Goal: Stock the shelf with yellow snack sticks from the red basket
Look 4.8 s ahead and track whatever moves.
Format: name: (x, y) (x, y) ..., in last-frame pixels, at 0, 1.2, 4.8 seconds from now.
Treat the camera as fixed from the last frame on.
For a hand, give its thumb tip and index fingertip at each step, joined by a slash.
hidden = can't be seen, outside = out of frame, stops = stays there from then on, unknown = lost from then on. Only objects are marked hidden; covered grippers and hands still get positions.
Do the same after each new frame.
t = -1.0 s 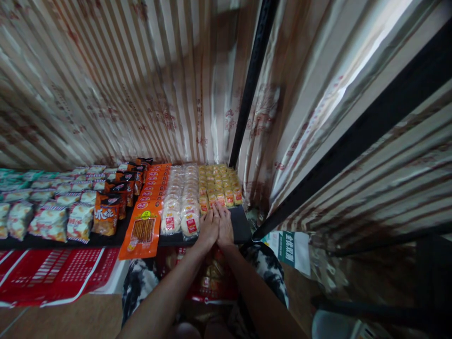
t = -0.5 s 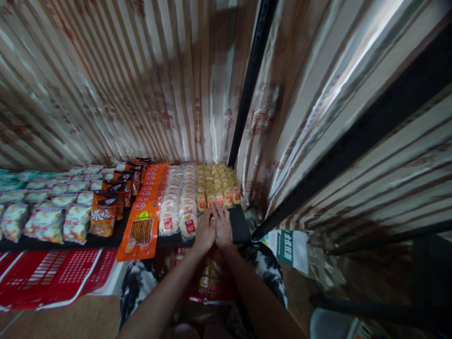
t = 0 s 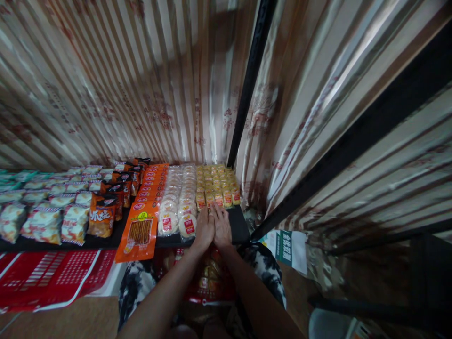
left hand: (210, 215)/(207, 207) (219, 223)/(217, 210) unknown

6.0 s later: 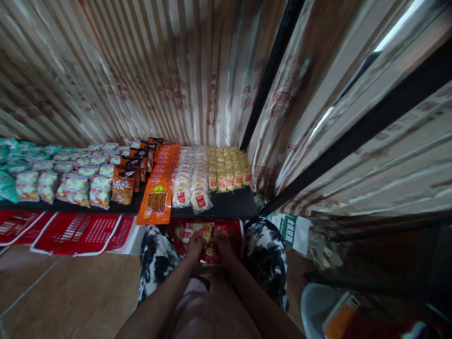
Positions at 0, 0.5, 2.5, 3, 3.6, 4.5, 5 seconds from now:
left hand: (205, 241)/(205, 235) (208, 244)/(207, 238) (210, 239)/(209, 242) (209, 236)/(208, 240) (206, 235)/(209, 238) (204, 229)/(209, 234) (214, 234)/(210, 235)

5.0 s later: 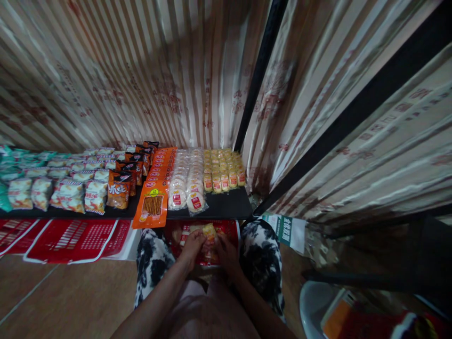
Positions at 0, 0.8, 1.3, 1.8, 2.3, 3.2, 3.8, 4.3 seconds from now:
yellow snack pack with red label: (210, 234) (216, 221) (216, 204) (213, 193) (211, 188) stops
left hand: (209, 235)/(206, 236) (210, 227)/(211, 224) (212, 216)/(213, 208) (214, 205)/(213, 196) (216, 199)/(216, 193) (217, 199)/(218, 195) (216, 202)/(218, 196) (217, 203)/(219, 196)
right hand: (217, 239)/(212, 237) (221, 229)/(219, 224) (220, 213)/(220, 205) (218, 199)/(218, 193) (217, 195)/(216, 189) (215, 197)/(215, 194) (217, 200)/(213, 192) (217, 201)/(213, 194)

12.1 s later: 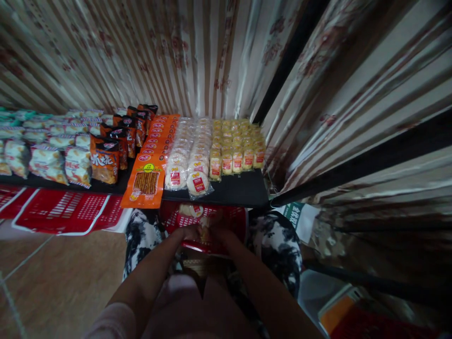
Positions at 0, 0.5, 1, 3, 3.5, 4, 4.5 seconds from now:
left hand: (199, 243)/(203, 240) (197, 233)/(201, 232) (203, 235)/(206, 232) (202, 233)/(201, 233) (201, 236)/(204, 234) (204, 236)/(206, 234) (205, 223)/(205, 228)

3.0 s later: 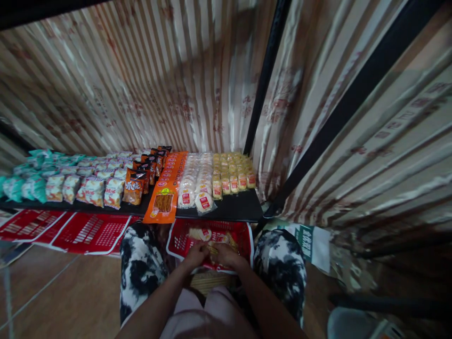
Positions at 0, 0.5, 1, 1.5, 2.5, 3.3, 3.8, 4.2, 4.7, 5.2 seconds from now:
yellow snack pack with red label: (211, 250) (213, 252) (214, 251) (217, 243) (221, 235) (222, 233) (221, 232) (221, 231) (223, 231) (226, 230)
left hand: (210, 250)/(210, 251) (210, 254)/(213, 253) (212, 252)/(214, 252) (212, 234)/(212, 240) (218, 229)/(216, 230) (216, 225)/(216, 227) (217, 223)/(216, 223) (216, 227)/(215, 222) (215, 235)/(214, 227) (219, 240)/(217, 233)
right hand: (212, 259)/(211, 253) (215, 262)/(211, 256) (216, 259)/(213, 256) (214, 246)/(213, 238) (227, 234)/(223, 230) (229, 232)/(225, 228) (224, 236)/(224, 231) (223, 237)/(223, 233) (227, 234)/(235, 222) (231, 233)/(238, 222)

